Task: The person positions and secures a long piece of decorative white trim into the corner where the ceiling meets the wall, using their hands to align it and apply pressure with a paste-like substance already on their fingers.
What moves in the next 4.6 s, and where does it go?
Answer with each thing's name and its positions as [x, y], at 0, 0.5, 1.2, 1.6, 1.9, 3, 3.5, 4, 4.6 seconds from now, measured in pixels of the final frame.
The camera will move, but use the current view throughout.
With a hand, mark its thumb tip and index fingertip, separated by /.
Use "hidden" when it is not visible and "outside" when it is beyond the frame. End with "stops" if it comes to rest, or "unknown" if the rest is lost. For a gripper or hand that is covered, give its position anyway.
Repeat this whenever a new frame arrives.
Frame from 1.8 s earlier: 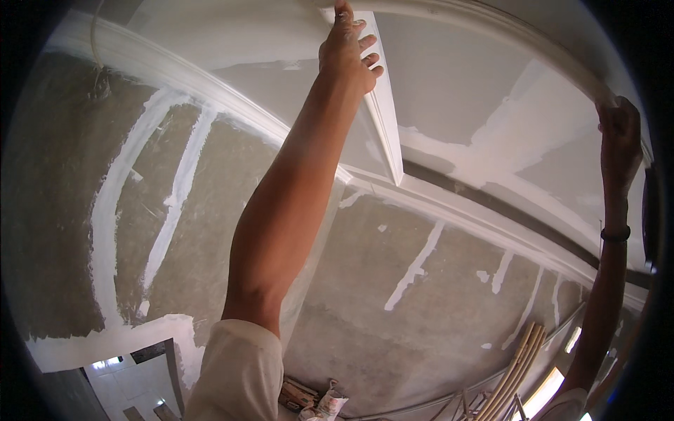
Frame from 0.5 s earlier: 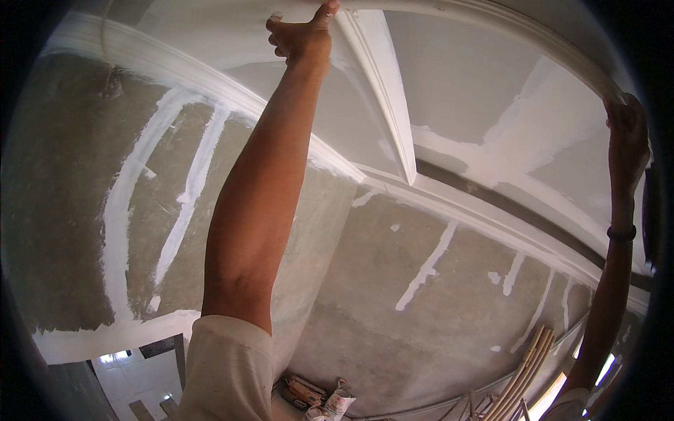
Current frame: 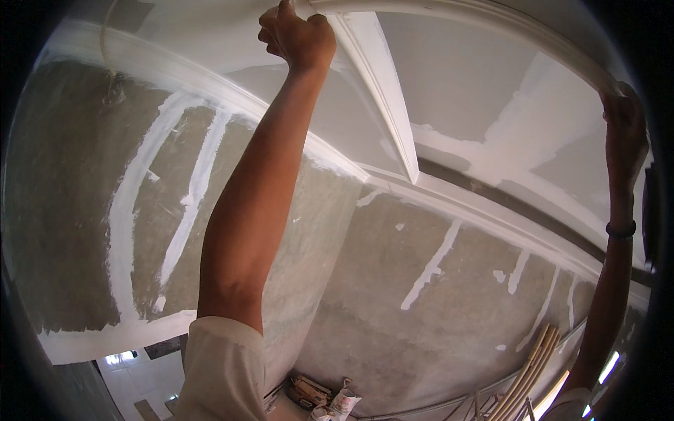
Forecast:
long white decorative trim: [521, 26] [528, 27] [535, 33] [525, 26] [503, 18] [508, 12] stops
left hand: [307, 21]/[284, 1] [321, 21]/[299, 0] [412, 22]/outside [363, 23]/outside [318, 37]/[303, 16] [331, 32]/[318, 1] [319, 47]/[304, 12] [365, 23]/[322, 5] [350, 30]/[311, 5]

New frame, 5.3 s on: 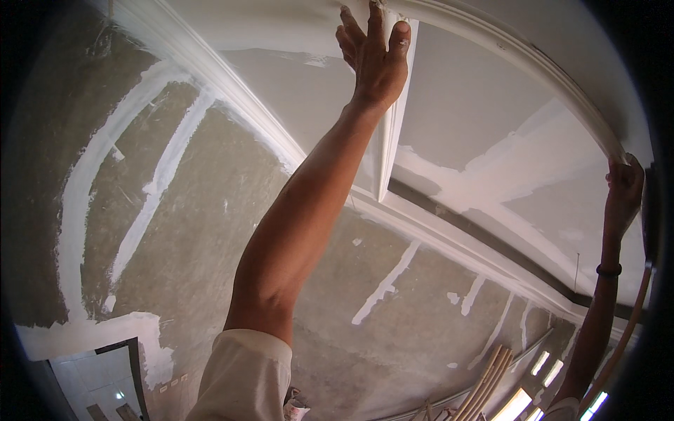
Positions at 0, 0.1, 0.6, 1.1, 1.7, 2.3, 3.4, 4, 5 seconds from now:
left hand: [409, 25]/[367, 1] [409, 24]/[368, 1] [382, 23]/[341, 6] [390, 27]/outside [438, 80]/[357, 14] [380, 20]/[324, 7] [401, 17]/outside [347, 0]/outside [343, 28]/[296, 1]

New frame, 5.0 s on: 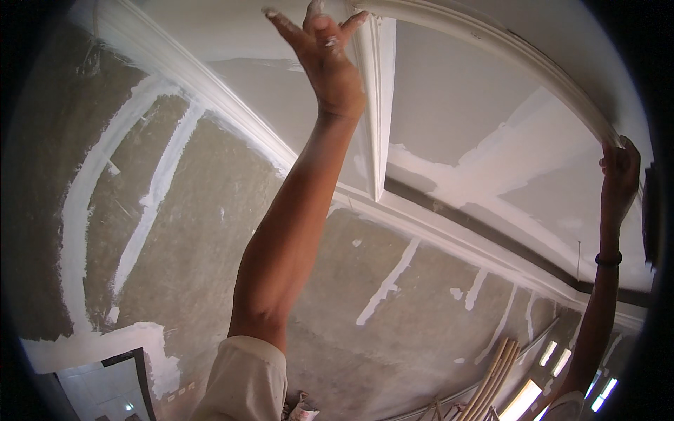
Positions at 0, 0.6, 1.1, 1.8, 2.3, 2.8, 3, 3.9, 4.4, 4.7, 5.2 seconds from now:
long white decorative trim: [529, 55] [529, 57] [500, 41] [391, 10] stops
left hand: [311, 34]/[269, 10] [334, 36]/[278, 14] [364, 63]/[301, 36] outside outside outside [364, 3]/outside outside [349, 8]/outside outside outside

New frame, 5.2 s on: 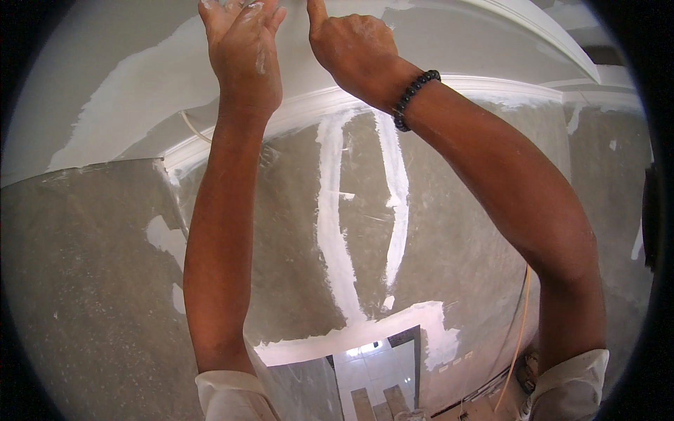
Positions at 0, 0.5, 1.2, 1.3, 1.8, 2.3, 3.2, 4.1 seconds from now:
left hand: [263, 1]/outside outside [184, 74]/[248, 25] [186, 87]/[255, 30] [358, 209]/[311, 54] [427, 246]/[401, 86] [300, 205]/[363, 128] [360, 306]/[363, 178]
right hand: [333, 37]/outside [331, 33]/outside [373, 72]/[364, 23] [364, 85]/[361, 34] [385, 137]/[361, 83] [453, 166]/[413, 105] [487, 212]/[471, 142] [507, 262]/[473, 185]

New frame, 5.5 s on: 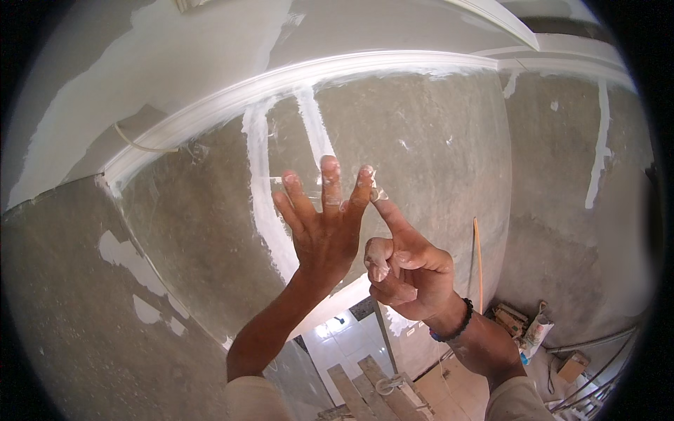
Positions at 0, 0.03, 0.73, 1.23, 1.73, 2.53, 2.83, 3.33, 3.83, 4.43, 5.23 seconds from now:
left hand: [352, 198]/[367, 169] [352, 199]/[368, 170] [307, 269]/[315, 240] [286, 336]/[272, 311] [302, 348]/[285, 325] [333, 356]/[319, 332] [332, 354]/[317, 331] [338, 353]/[324, 330] [340, 356]/[327, 332] [348, 314]/[337, 286] unknown
right hand: [406, 257]/[365, 192] [405, 257]/[366, 190] [301, 162]/[302, 95] [218, 50]/outside [221, 44]/outside [244, 42]/outside [227, 46]/outside [249, 39]/outside [247, 30]/outside [382, 135]/[355, 78] unknown

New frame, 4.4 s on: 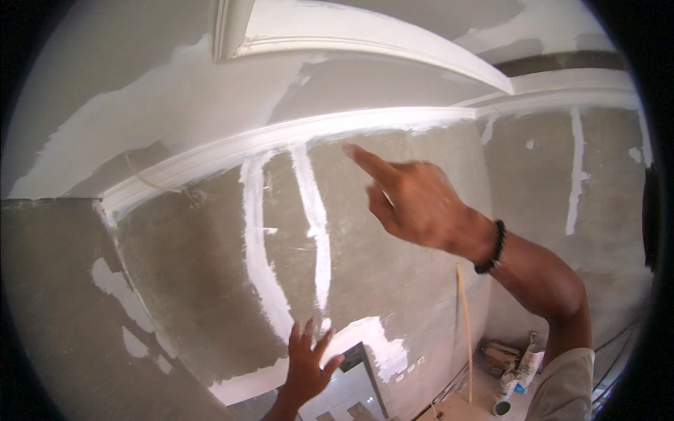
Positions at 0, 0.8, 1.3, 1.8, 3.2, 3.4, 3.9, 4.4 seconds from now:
left hand: [343, 358]/[331, 332] outside unknown

